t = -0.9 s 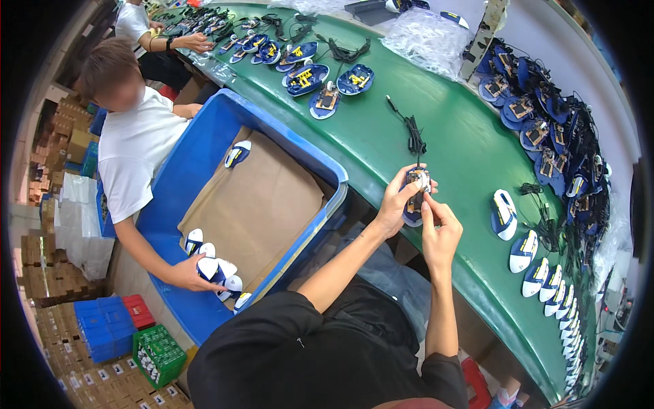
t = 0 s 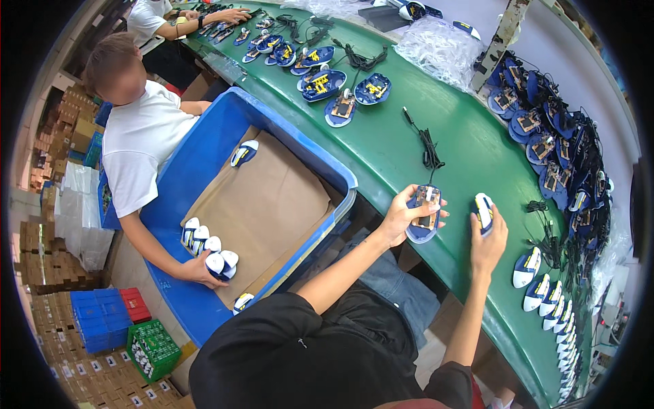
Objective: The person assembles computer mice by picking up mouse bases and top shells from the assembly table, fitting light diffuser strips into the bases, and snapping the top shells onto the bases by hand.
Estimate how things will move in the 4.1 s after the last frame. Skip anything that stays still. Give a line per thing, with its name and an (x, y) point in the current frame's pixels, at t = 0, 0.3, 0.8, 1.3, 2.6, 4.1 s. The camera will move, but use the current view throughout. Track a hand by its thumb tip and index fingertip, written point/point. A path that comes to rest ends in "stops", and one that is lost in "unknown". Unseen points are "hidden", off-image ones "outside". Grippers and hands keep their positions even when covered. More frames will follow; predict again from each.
white and blue mouse top shell: (483, 214) (474, 212) (478, 218) (478, 224) (448, 223) (438, 210)
left hand: (436, 207)/(432, 192) (438, 210)/(437, 193) (435, 205)/(435, 191) (439, 209)/(436, 194) (444, 214)/(445, 200) (412, 177)/(438, 175)
right hand: (476, 217)/(496, 205) (468, 216)/(486, 201) (496, 216)/(480, 198) (469, 227)/(489, 213) (442, 222)/(457, 202) (443, 224)/(442, 213)

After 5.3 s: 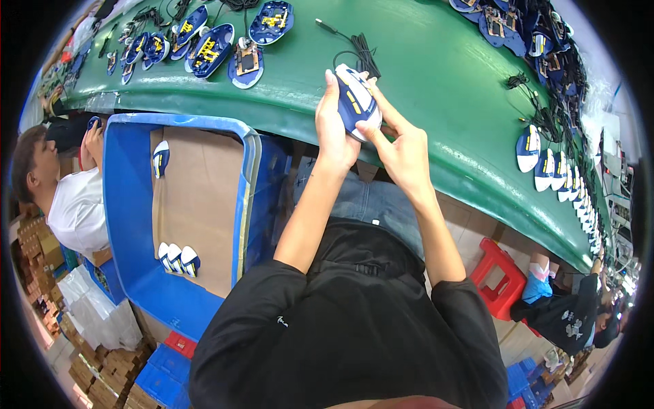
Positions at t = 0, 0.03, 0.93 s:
white and blue mouse top shell: (357, 102) (357, 103) (345, 108)
left hand: (324, 76)/(351, 68) (324, 76)/(351, 70) (324, 103)/(332, 80)
right hand: (360, 127)/(374, 91) (361, 128)/(374, 92) (353, 141)/(384, 93)

